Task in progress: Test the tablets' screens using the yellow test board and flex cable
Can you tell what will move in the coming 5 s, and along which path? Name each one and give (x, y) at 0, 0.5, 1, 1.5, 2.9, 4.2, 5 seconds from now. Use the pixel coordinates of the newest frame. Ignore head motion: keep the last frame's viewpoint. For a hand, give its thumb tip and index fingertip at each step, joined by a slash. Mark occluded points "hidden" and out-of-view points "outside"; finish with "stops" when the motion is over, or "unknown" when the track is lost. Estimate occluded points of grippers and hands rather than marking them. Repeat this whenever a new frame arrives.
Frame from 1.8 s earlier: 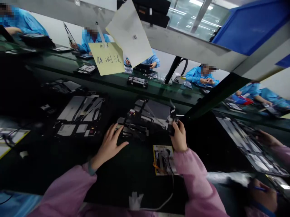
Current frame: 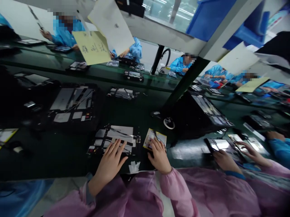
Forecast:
black tablet with exposed silver back: (116, 141) (116, 141) (116, 141) (120, 140) (126, 146) (126, 146) (132, 139)
yellow test board: (155, 140) (157, 129) stops
left hand: (126, 156)/(126, 142) (126, 158)/(127, 143) (128, 156)/(132, 142) (98, 157)/(99, 148) (105, 152)/(102, 138) (104, 163)/(102, 149) (148, 148)/(148, 130)
right hand: (149, 149)/(146, 140) (148, 130)/(152, 126) (132, 143)/(132, 133) (144, 140)/(140, 141) (149, 139)/(148, 135) (149, 133)/(146, 131) (160, 124)/(156, 128)

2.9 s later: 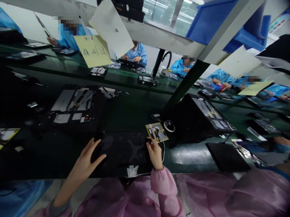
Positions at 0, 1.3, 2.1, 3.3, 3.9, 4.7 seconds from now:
black tablet with exposed silver back: (125, 149) (122, 151) (127, 143) stops
left hand: (103, 154)/(100, 140) (102, 166)/(100, 151) (147, 151)/(147, 133) (148, 133)/(147, 135) stops
right hand: (148, 142)/(147, 138) (148, 136)/(145, 133) (159, 127)/(155, 131) (154, 133)/(151, 133) stops

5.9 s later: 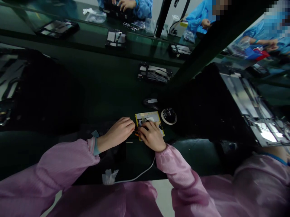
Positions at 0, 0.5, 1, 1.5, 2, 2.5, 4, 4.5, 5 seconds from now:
black tablet with exposed silver back: (106, 142) (101, 140) stops
orange flex cable: (138, 132) (150, 142) (147, 151) (144, 147) (143, 145) (143, 144) (146, 146) (147, 148) (147, 151)
left hand: (134, 128)/(134, 130) (145, 147)/(147, 141) (146, 161)/(148, 161) (138, 152)/(139, 152) (138, 151)/(138, 153) (138, 150)/(138, 151) (139, 152)/(142, 152) (139, 153)/(140, 154) (137, 155)/(139, 158)
right hand: (140, 132)/(138, 130) (165, 154)/(157, 150) (152, 148)/(149, 149) (143, 151)/(140, 152) (144, 152)/(140, 153) (143, 151)/(140, 153) (144, 156)/(141, 153) (155, 119)/(151, 118) (150, 120)/(146, 117)

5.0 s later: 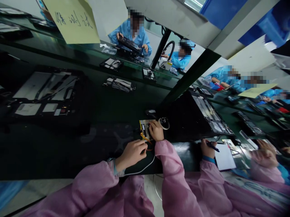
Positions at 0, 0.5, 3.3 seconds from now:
black tablet with exposed silver back: (112, 140) (112, 140) (119, 132)
orange flex cable: (149, 150) (151, 148) (149, 134)
left hand: (144, 150)/(145, 152) (146, 151)/(149, 149) (92, 122)/(93, 119)

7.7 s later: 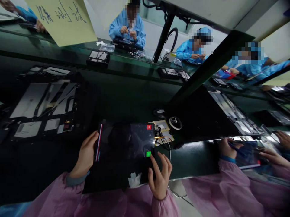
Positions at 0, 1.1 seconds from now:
right hand: (152, 167)/(151, 156) (141, 158)/(137, 149)

